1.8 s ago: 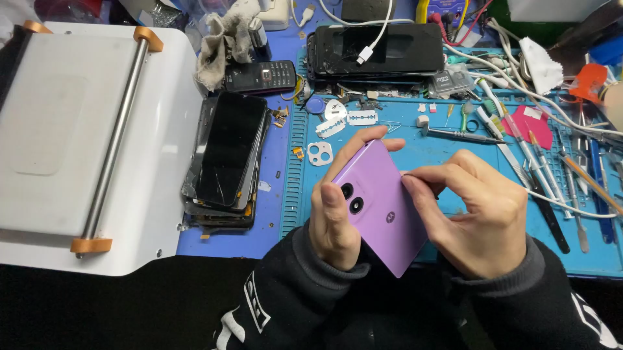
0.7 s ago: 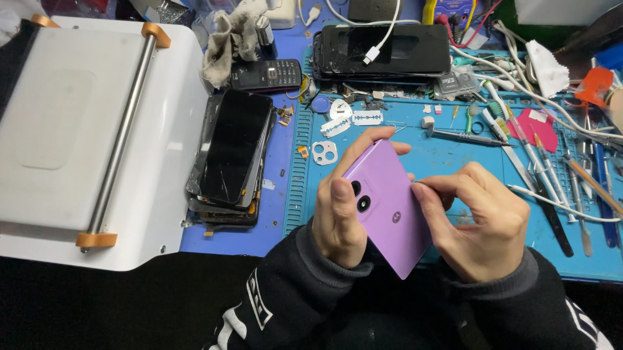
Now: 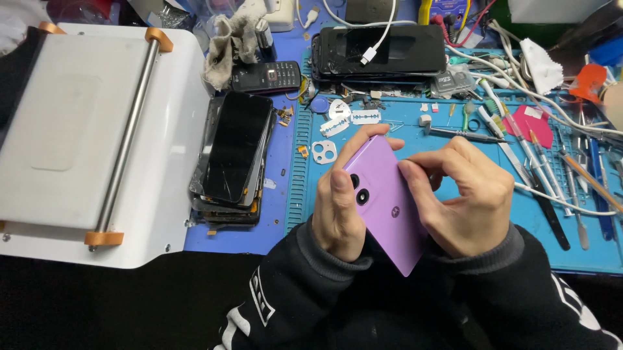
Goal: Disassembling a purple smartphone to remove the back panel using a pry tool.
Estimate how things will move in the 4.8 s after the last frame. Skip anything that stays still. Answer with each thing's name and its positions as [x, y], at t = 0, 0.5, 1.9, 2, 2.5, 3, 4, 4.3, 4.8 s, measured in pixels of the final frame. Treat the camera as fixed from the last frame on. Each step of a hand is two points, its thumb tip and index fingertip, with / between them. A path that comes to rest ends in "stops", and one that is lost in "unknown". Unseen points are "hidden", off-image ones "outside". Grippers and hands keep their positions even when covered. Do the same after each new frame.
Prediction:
right hand: [407, 165]/[412, 161] [411, 176]/[416, 174] [411, 176]/[415, 175] [410, 170]/[415, 168] [403, 162]/[411, 162] [412, 175]/[419, 175] [404, 162]/[410, 162] [404, 165]/[412, 167] [408, 173]/[416, 173]

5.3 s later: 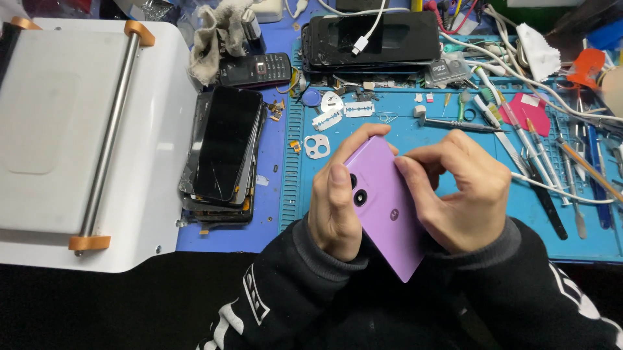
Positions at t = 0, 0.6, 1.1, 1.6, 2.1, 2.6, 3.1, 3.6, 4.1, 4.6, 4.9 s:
right hand: [404, 159]/[410, 161] [408, 167]/[415, 167] [401, 153]/[411, 155] [406, 169]/[411, 167] [417, 179]/[420, 178] [409, 162]/[416, 162] [403, 153]/[409, 153] [403, 153]/[409, 153] [397, 150]/[405, 152] [405, 154]/[411, 154] [409, 160]/[413, 161]

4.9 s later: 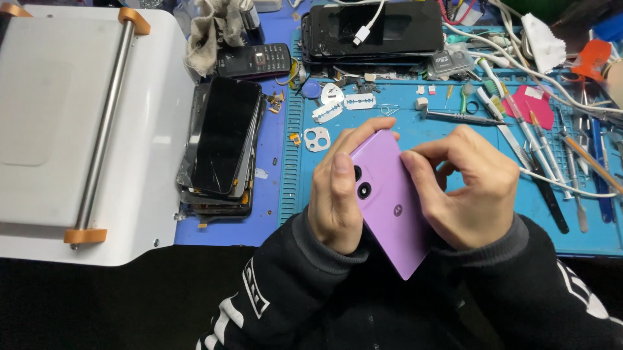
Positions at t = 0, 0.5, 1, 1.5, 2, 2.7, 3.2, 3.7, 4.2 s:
right hand: [410, 153]/[415, 153] [408, 152]/[415, 154] [405, 145]/[416, 149] [412, 160]/[419, 162] [403, 140]/[414, 145] [407, 154]/[413, 154] [404, 145]/[414, 149] [414, 171]/[422, 173] [412, 164]/[418, 167]

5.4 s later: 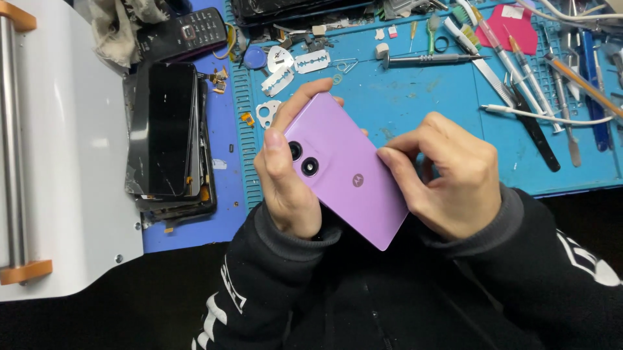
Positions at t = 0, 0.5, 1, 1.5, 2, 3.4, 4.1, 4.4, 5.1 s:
right hand: [385, 153]/[391, 151] [403, 172]/[409, 168] [383, 152]/[390, 152] [389, 161]/[398, 161] [386, 157]/[392, 158] [372, 141]/[382, 142] [380, 152]/[388, 151] [384, 152]/[390, 150] [387, 161]/[391, 160]

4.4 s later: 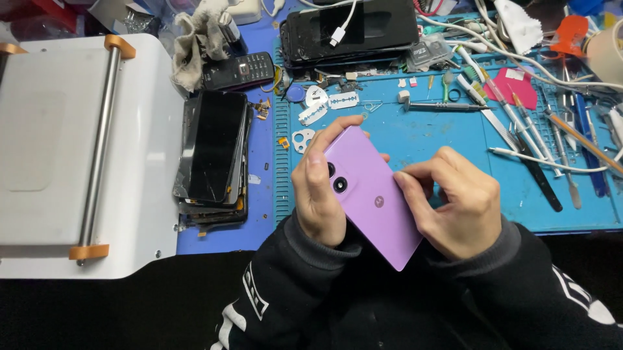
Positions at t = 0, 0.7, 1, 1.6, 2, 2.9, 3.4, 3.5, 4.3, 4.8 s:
right hand: [401, 175]/[407, 173] [404, 184]/[408, 182] [402, 179]/[409, 179] [401, 178]/[408, 177] [397, 177]/[405, 177] [386, 162]/[396, 163] [398, 175]/[404, 177] [389, 165]/[398, 166] [396, 174]/[404, 178] [394, 166]/[402, 170]

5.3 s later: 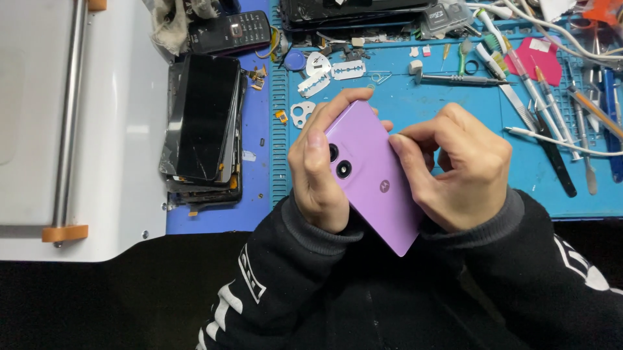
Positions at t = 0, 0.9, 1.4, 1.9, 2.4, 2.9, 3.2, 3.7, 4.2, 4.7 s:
right hand: [397, 136]/[408, 139] [400, 141]/[409, 143] [405, 151]/[412, 154] [397, 131]/[405, 132] [404, 144]/[414, 148] [400, 140]/[406, 142] [397, 137]/[405, 137] [392, 124]/[402, 126] [398, 136]/[408, 139] [396, 135]/[408, 138]

